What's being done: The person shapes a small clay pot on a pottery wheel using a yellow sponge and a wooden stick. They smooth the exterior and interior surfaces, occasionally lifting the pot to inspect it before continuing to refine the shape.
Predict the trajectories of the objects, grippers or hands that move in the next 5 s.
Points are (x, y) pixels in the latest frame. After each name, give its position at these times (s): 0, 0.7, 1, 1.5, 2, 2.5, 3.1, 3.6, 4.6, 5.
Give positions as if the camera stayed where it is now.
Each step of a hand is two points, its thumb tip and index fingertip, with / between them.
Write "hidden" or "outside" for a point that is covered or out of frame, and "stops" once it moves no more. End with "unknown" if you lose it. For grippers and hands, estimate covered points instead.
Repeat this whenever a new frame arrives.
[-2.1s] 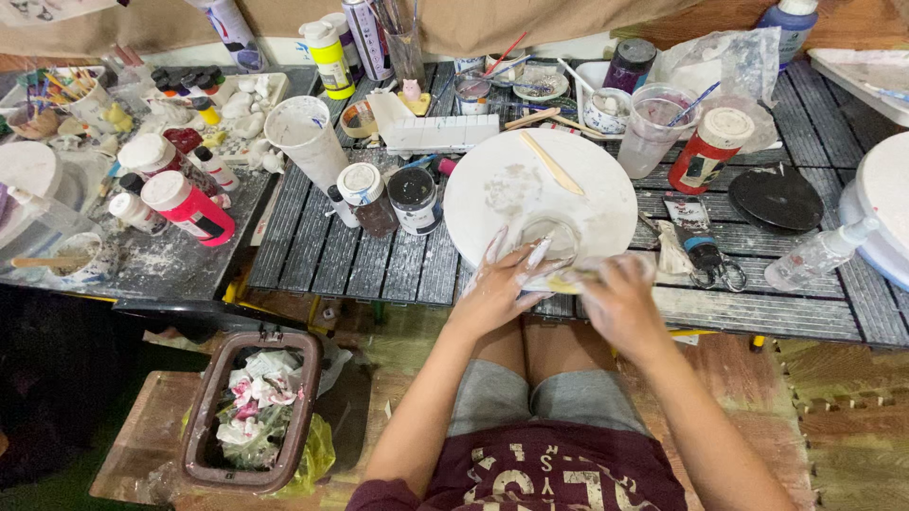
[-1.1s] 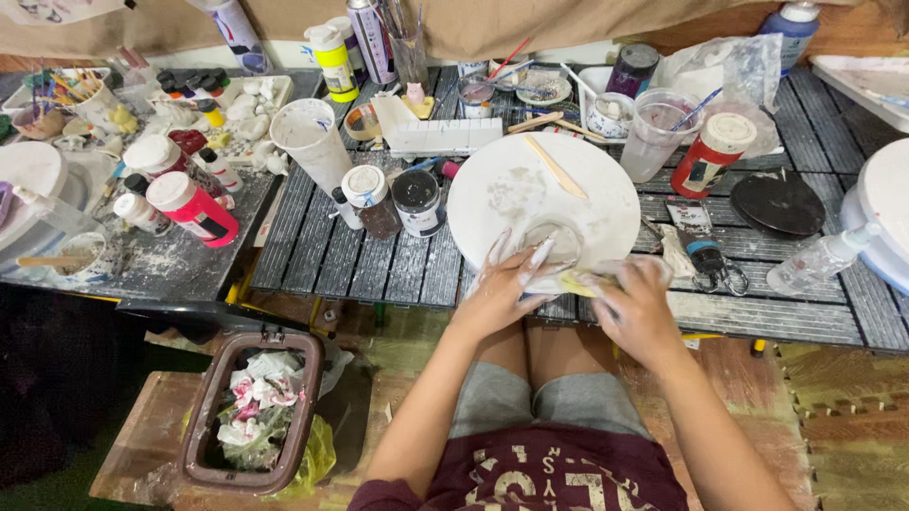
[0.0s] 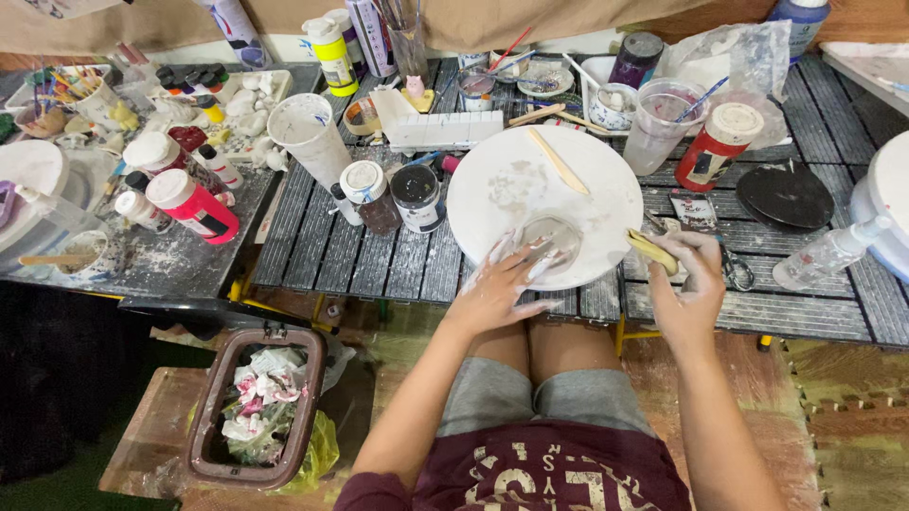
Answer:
yellow sponge: (652, 251) (645, 235) (629, 212) (577, 219) (595, 221) (609, 222) (646, 220) (579, 213) (510, 238) (495, 242)
small gray clay pot: (551, 246) (541, 242) (537, 237) (531, 226) (545, 226) (559, 223) (527, 224) (484, 202) (481, 210) (482, 210)
round white pottery wheel: (544, 207) (546, 205) (541, 198) (535, 183) (536, 182) (539, 181) (541, 188) stops
left hand: (550, 307)/(552, 250) (528, 280)/(495, 206) (524, 273)/(482, 205) (536, 263)/(500, 195) (554, 267)/(508, 206) (576, 268)/(521, 212) (482, 202)/(478, 160) (499, 249)/(438, 175) (491, 257)/(439, 181) (498, 265)/(440, 181)
right hand: (654, 263)/(655, 238) (641, 238)/(641, 216) (621, 210)/(620, 199) (576, 215)/(570, 202) (593, 219)/(590, 205) (604, 219)/(607, 206) (642, 220)/(643, 211) (584, 222)/(577, 199) (523, 249)/(516, 236) (513, 254)/(500, 242)

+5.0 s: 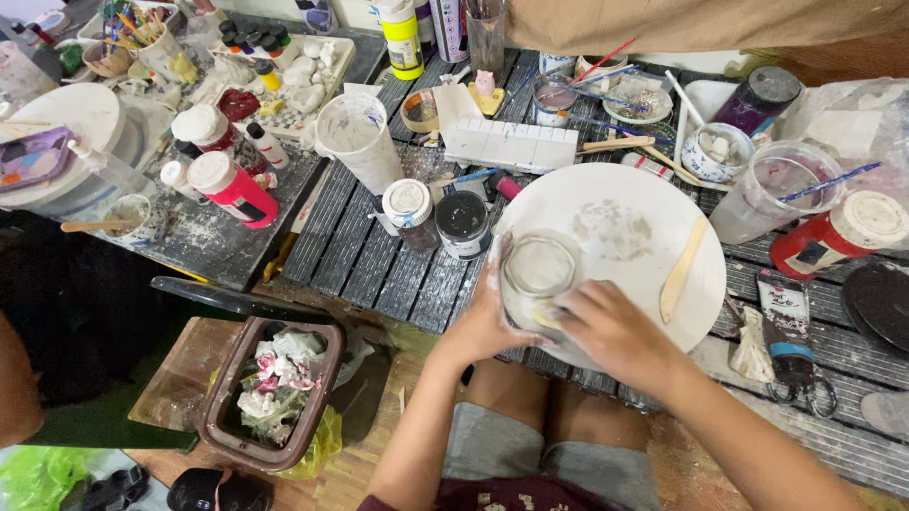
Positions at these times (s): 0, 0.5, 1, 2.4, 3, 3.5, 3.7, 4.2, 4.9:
yellow sponge: (548, 314) (559, 310) (601, 288) (605, 352) (608, 300) (546, 303) (555, 305) (557, 298) (580, 319)
small gray clay pot: (540, 273) (541, 274) (544, 280) (554, 301) (552, 298) (551, 303) (552, 304) (557, 302) (563, 306)
left hand: (547, 345)/(498, 234) (549, 348)/(506, 241) (560, 355)/(496, 251) (522, 329)/(504, 283) (526, 344)/(496, 294) (535, 353)/(497, 296) (544, 356)/(504, 300) (551, 366)/(510, 308) (532, 356)/(498, 302)
right hand: (566, 332)/(554, 316) (577, 327)/(560, 316) (596, 281)/(592, 265) (611, 336)/(613, 315) (616, 314)/(600, 287) (566, 316)/(543, 298) (572, 317)/(553, 298) (579, 311)/(556, 293) (596, 337)/(576, 317)

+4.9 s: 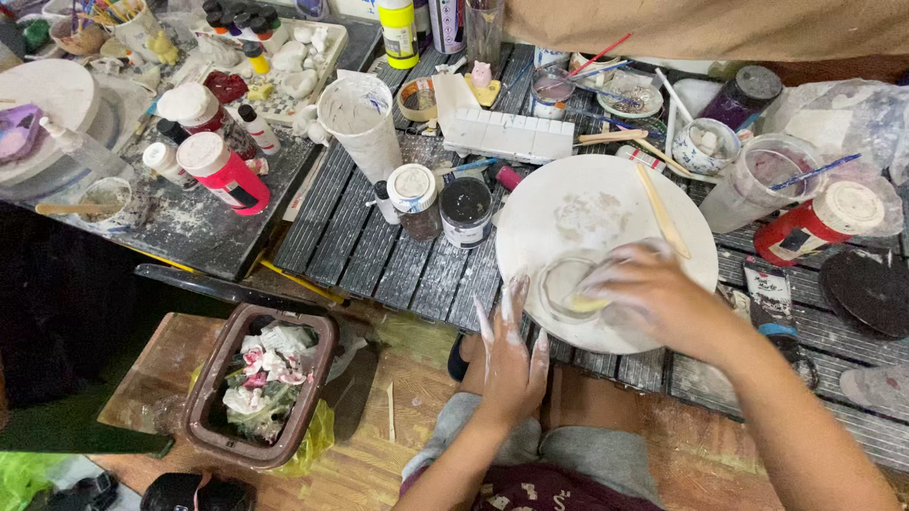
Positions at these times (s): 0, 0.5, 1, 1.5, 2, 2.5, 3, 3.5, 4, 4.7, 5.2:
yellow sponge: (588, 301) (630, 273) (656, 278) (624, 308) (600, 306) (586, 298) (598, 312) (632, 311) (716, 356) (654, 355) (677, 361)
small gray clay pot: (571, 288) (573, 289) (581, 295) (589, 299) (586, 297) (589, 298) (587, 299) (593, 301) (635, 309) (650, 327) (650, 317)
left hand: (542, 337)/(509, 284) (531, 323)/(552, 289) (540, 321)/(547, 308) (561, 333)/(581, 251) (557, 329)/(570, 249) (561, 328)/(572, 244) (563, 331)/(574, 256) (565, 338)/(582, 253) (615, 363)/(613, 266) (630, 376)/(637, 303) (614, 348)/(629, 284)
right hand: (603, 318)/(584, 299) (653, 282)/(630, 265) (676, 294)/(655, 267) (633, 324)/(616, 295) (629, 324)/(589, 303) (613, 313)/(584, 295) (623, 330)/(603, 322) (651, 320)/(632, 302) (699, 360)/(707, 333) (669, 377)/(665, 357) (681, 376)/(663, 351)

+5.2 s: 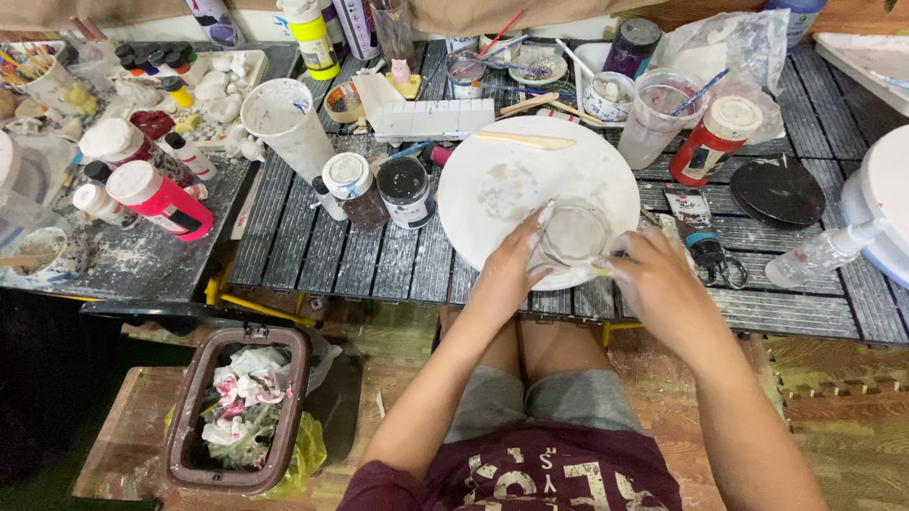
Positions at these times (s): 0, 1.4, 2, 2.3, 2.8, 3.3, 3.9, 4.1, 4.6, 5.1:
yellow sponge: (604, 268) (671, 284) (665, 252) (603, 258) (596, 258) (592, 250) (578, 259) (593, 246) (609, 250) (702, 190)
left hand: (552, 273)/(549, 209) (584, 295)/(566, 252) (572, 268)/(542, 181) (567, 276)/(545, 189) (558, 261)/(539, 197) (558, 268)/(546, 195) (558, 276)/(545, 201) (559, 276)/(543, 201) (559, 274)/(545, 189) (553, 265)/(540, 184)
right hand: (610, 281)/(591, 262) (677, 334)/(669, 301) (663, 262)/(672, 238) (620, 274)/(609, 252) (615, 276)/(603, 255) (609, 266)/(598, 245) (601, 265)/(575, 254) (620, 265)/(593, 249) (629, 265)/(602, 253) (707, 209)/(710, 183)

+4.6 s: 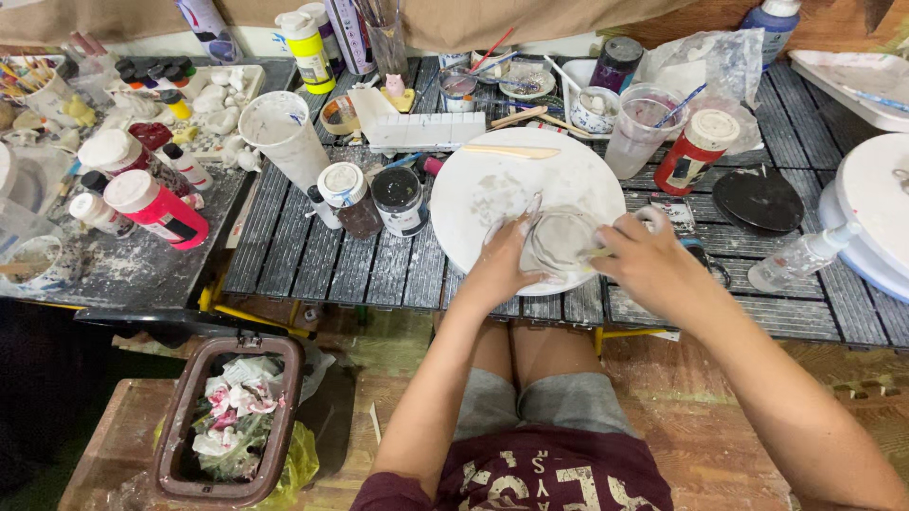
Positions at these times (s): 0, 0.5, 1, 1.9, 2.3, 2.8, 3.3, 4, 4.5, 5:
yellow sponge: (596, 257) (682, 198) (646, 113) (608, 264) (586, 265) (580, 262) (591, 256) (594, 278) (588, 252) (563, 249)
right hand: (616, 271)/(591, 260) (688, 216)/(689, 192) (645, 123)/(631, 110) (632, 280)/(621, 257) (616, 288)/(595, 263) (613, 286)/(590, 265) (610, 271)/(599, 248) (598, 305)/(590, 284) (609, 273)/(595, 255) (602, 264)/(577, 244)

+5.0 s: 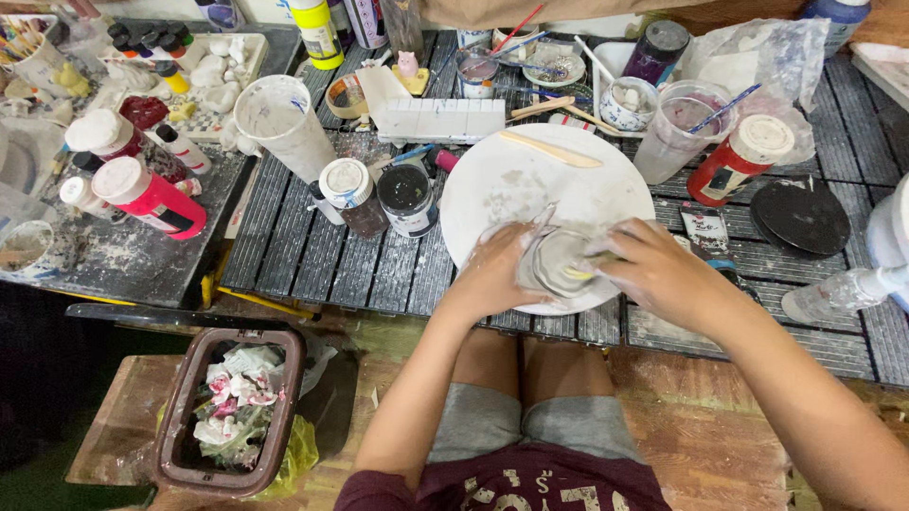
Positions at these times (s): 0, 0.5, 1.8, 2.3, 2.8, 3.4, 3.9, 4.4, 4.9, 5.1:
yellow sponge: (578, 271) (589, 265) (565, 262) (586, 256) (647, 237) (618, 234) (601, 250) (616, 230) (594, 251) hidden
small gray clay pot: (560, 264) (560, 261) (555, 262) (573, 262) (577, 262) (569, 272) (558, 274) (544, 276) (527, 270) (521, 267)
left hand: (551, 302)/(542, 217) (556, 298)/(550, 221) (561, 305)/(515, 222) (585, 330)/(531, 239) (577, 329)/(521, 239) (540, 246)/(533, 201) (535, 241)/(522, 197) (541, 318)/(527, 214) (513, 312)/(508, 208) (509, 308)/(507, 203)
right hand: (619, 290)/(594, 267) (619, 286)/(583, 277) (581, 278)/(562, 264) (601, 273)/(582, 264) (665, 259)/(648, 237) (613, 246)/(613, 214) (602, 253)/(604, 226) (612, 236)/(631, 201) (561, 305)/(569, 223) (556, 294)/(557, 214)

